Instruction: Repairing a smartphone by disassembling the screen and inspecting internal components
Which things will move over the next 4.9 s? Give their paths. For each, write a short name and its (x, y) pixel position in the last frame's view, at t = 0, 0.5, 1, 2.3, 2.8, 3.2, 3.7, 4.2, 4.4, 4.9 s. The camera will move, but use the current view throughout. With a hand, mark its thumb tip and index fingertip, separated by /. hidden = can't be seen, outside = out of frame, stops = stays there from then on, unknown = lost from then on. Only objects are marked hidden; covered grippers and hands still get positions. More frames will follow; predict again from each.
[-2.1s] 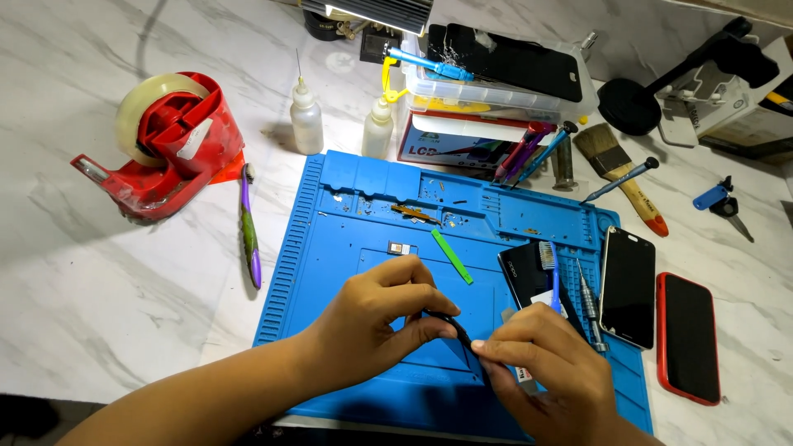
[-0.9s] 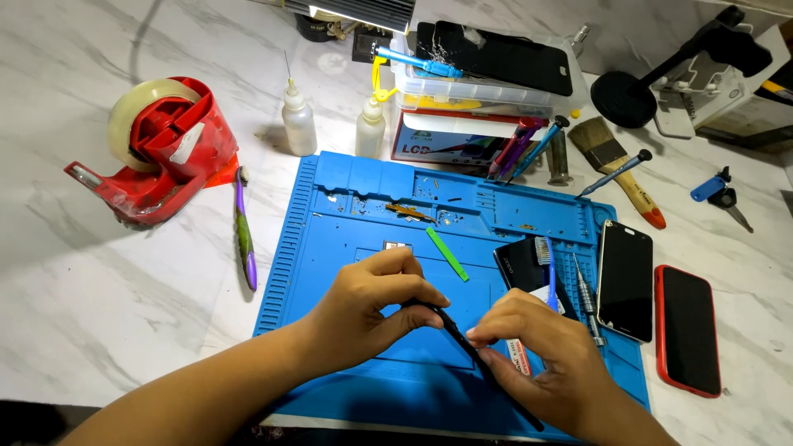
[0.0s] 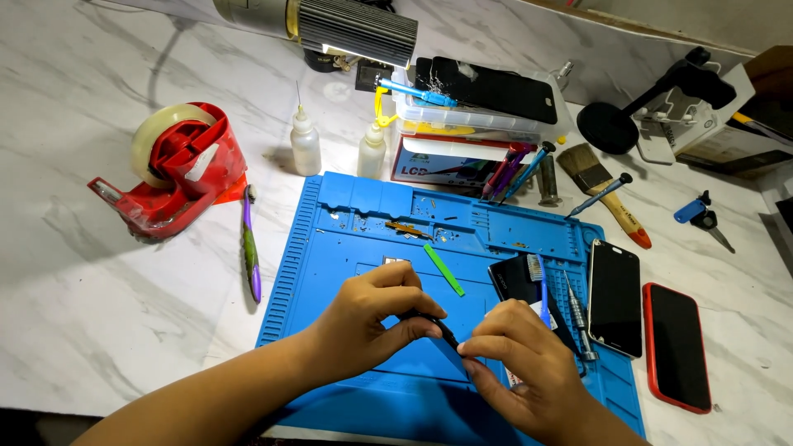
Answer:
black smartphone with back cover removed: (461, 357) (461, 354) (465, 354) (458, 346) (459, 340) (459, 327) (455, 349) (449, 347) (447, 344) (447, 341)
left hand: (442, 330)/(442, 319) (441, 326)/(442, 314) (449, 338)/(448, 318) (430, 309)/(446, 316) (427, 316)/(453, 311) (434, 296)/(452, 296) (428, 316)/(444, 320) (432, 319)/(440, 312) (433, 321)/(437, 303) (428, 317)/(432, 304)
right hand: (463, 361)/(458, 353) (462, 358)/(458, 348) (466, 358)/(471, 359) (461, 329)/(458, 321) (462, 322)/(460, 316) (464, 303)/(464, 303) (457, 329)/(459, 328) (452, 338)/(447, 321) stops

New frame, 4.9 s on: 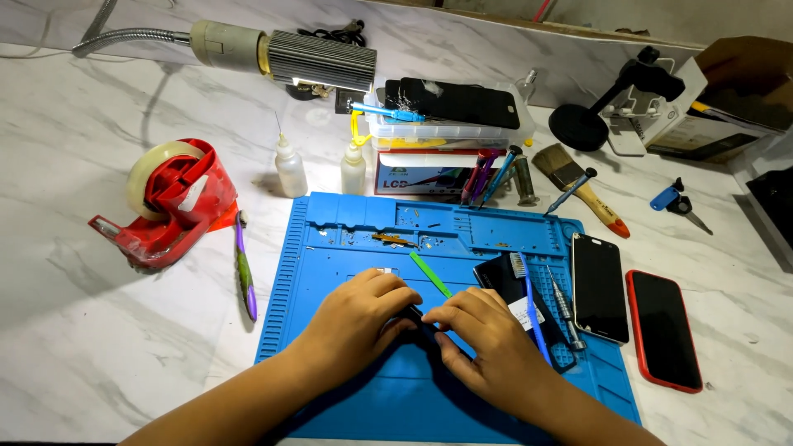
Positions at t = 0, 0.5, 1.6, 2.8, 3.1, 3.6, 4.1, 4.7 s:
black smartphone with back cover removed: (431, 341) (439, 345) (433, 343) (444, 357) (443, 356) (443, 357) (447, 367) (446, 361)
left hand: (412, 320)/(415, 307) (425, 324)/(424, 310) (430, 336)/(425, 297) (439, 351)/(429, 304) (438, 351)/(428, 304) (436, 349)/(429, 305) (438, 355)/(437, 315) (435, 341)/(433, 306)
right hand: (437, 336)/(425, 321) (443, 344)/(441, 336) (437, 362)/(445, 337) (457, 361)/(457, 349) (461, 362)/(460, 353) (458, 363)/(456, 356) (458, 366)/(459, 360) (461, 358)/(460, 344)

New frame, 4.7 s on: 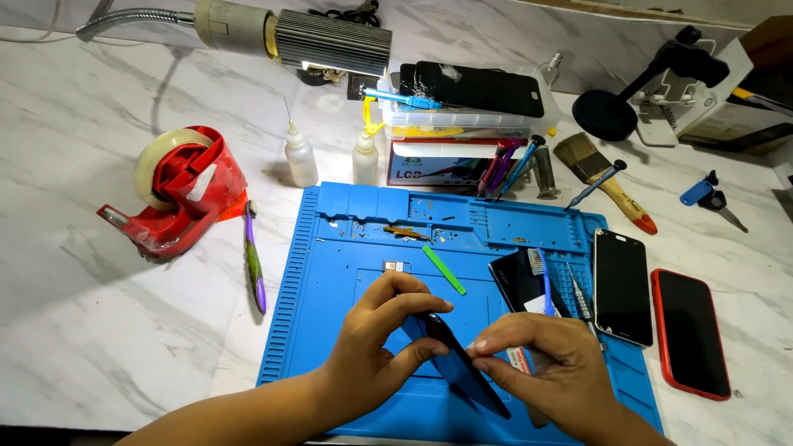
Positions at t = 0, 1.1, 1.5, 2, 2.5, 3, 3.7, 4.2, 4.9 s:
black smartphone with back cover removed: (460, 364) (459, 362) (461, 363) (461, 365) (457, 369) (457, 369) (458, 373) (453, 360) (443, 364)
left hand: (448, 343)/(447, 307) (448, 342)/(445, 307) (450, 345)/(449, 312) (451, 350)/(449, 316) (449, 352)/(447, 317) (449, 349)/(449, 317) (452, 358)/(452, 320) (450, 345)/(453, 286) (441, 385)/(462, 294)
right hand: (476, 361)/(475, 347) (482, 352)/(475, 334) (488, 356)/(484, 350) (478, 357)/(480, 350) (473, 367)/(467, 355) (473, 362)/(473, 352) (473, 369)/(474, 369) (469, 359)/(482, 344) (448, 392)/(461, 365)

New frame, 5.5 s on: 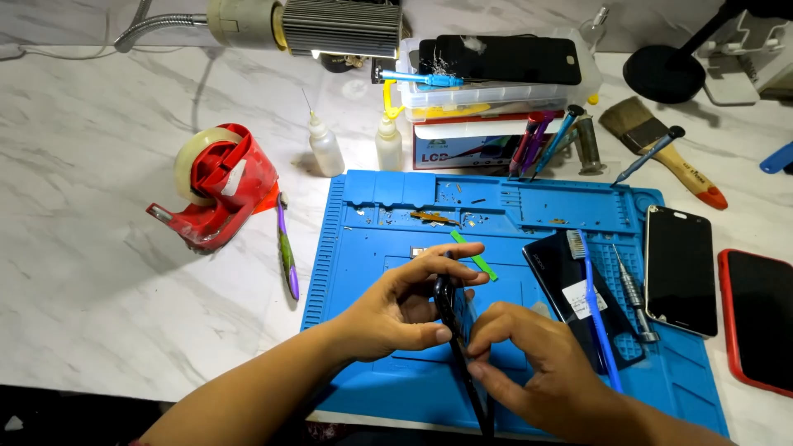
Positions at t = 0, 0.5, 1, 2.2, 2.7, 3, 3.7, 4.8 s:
black smartphone with back cover removed: (465, 353) (470, 354) (487, 353) (493, 362) (474, 349) (462, 339) (437, 338) (479, 380)
flat metal pry tool with red and white label: (552, 367) (552, 367) (552, 367) (552, 367) (552, 367) (552, 367) (551, 358) (613, 274)
left hand: (449, 336)/(471, 279) (453, 338)/(474, 266) (473, 331)/(469, 271) (471, 345)/(486, 309) (430, 277)/(463, 276) (400, 252)/(456, 239) (363, 265)/(452, 247) (448, 388)/(464, 319)
right hand: (468, 365)/(475, 355) (464, 372)/(478, 350) (492, 340)/(492, 338) (513, 372)/(508, 356) (508, 285)/(510, 275) (495, 302)/(482, 287) (560, 345)/(525, 341) (555, 298)/(537, 293)

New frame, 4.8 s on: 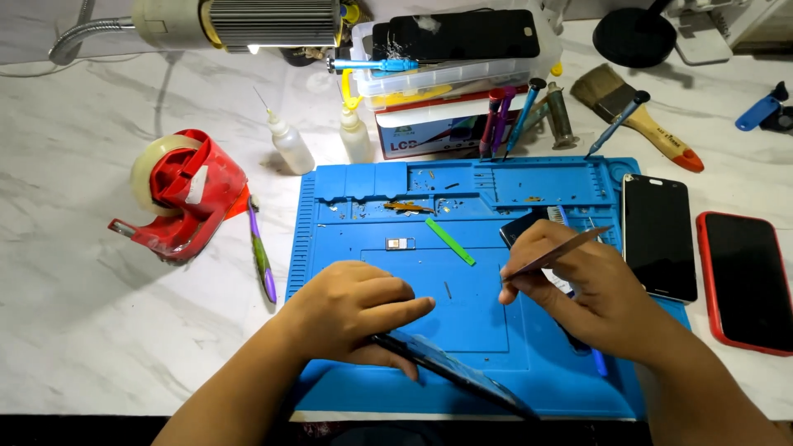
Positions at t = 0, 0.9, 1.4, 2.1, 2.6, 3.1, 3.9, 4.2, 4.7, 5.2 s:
black smartphone with back cover removed: (449, 369) (454, 322) (439, 318) (436, 318) (439, 320) (439, 322) (471, 309) (455, 318) (433, 330) (419, 322)
flat metal pry tool with red and white label: (555, 253) (527, 321) (501, 326) (494, 325) (493, 328) (494, 329) (497, 316) (498, 313) (470, 342) (425, 405)
left hand: (418, 380)/(431, 308) (431, 329)/(416, 297) (422, 322)/(397, 300) (421, 323)/(394, 304) (424, 328)/(401, 307) (425, 328)/(404, 303) (422, 334)/(412, 298) (421, 335)/(406, 302) (419, 336)/(392, 313) (419, 331)/(394, 308)
right hand: (519, 280)/(501, 276) (464, 316)/(459, 311) (455, 323)/(443, 312) (451, 322)/(443, 314) (449, 319)/(444, 311) (449, 320)/(443, 313) (511, 293)/(493, 278) (467, 315)/(469, 316) (434, 331)/(434, 332) (419, 346)/(417, 346)

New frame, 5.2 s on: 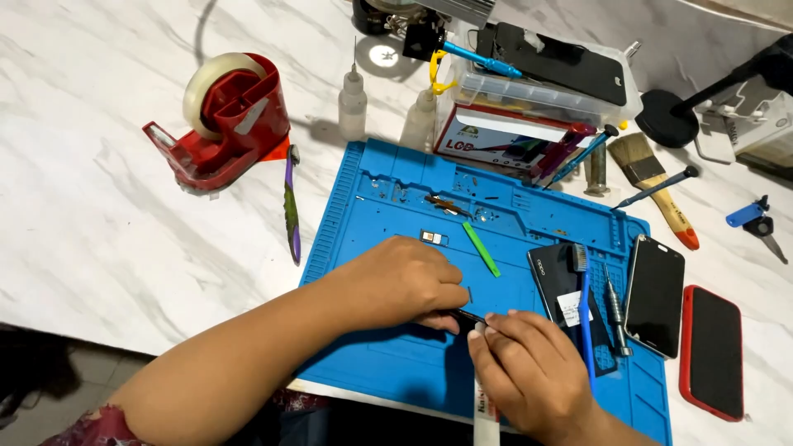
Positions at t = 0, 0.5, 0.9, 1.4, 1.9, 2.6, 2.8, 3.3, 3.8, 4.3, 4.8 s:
black smartphone with back cover removed: (471, 321) (470, 320) (469, 323) (472, 328) (459, 325) (450, 320) (452, 319) (489, 355) (492, 364) (505, 343) (488, 335)
flat metal pry tool with red and white label: (486, 403) (503, 381) (519, 370) (536, 354) (525, 344) (480, 369) (489, 350) (568, 267) (520, 247) (518, 238) (522, 261)
left hand: (464, 329)/(440, 301) (462, 327)/(440, 305) (460, 333)/(439, 307) (455, 336)/(440, 309) (451, 338)/(446, 309) (442, 328)/(441, 310) (446, 328)/(443, 308) (439, 357)/(432, 326) (437, 368)/(437, 335) (460, 342)/(436, 308) (466, 318)/(451, 313)
right hand: (470, 344)/(470, 343) (478, 343)/(478, 327) (483, 333)/(482, 330) (485, 342)/(492, 338) (466, 330)/(471, 326) (451, 334)/(461, 336) (456, 332)/(462, 330) (552, 314)/(580, 255) (475, 300)/(470, 293) (501, 277)/(503, 275) (514, 357)/(503, 334)

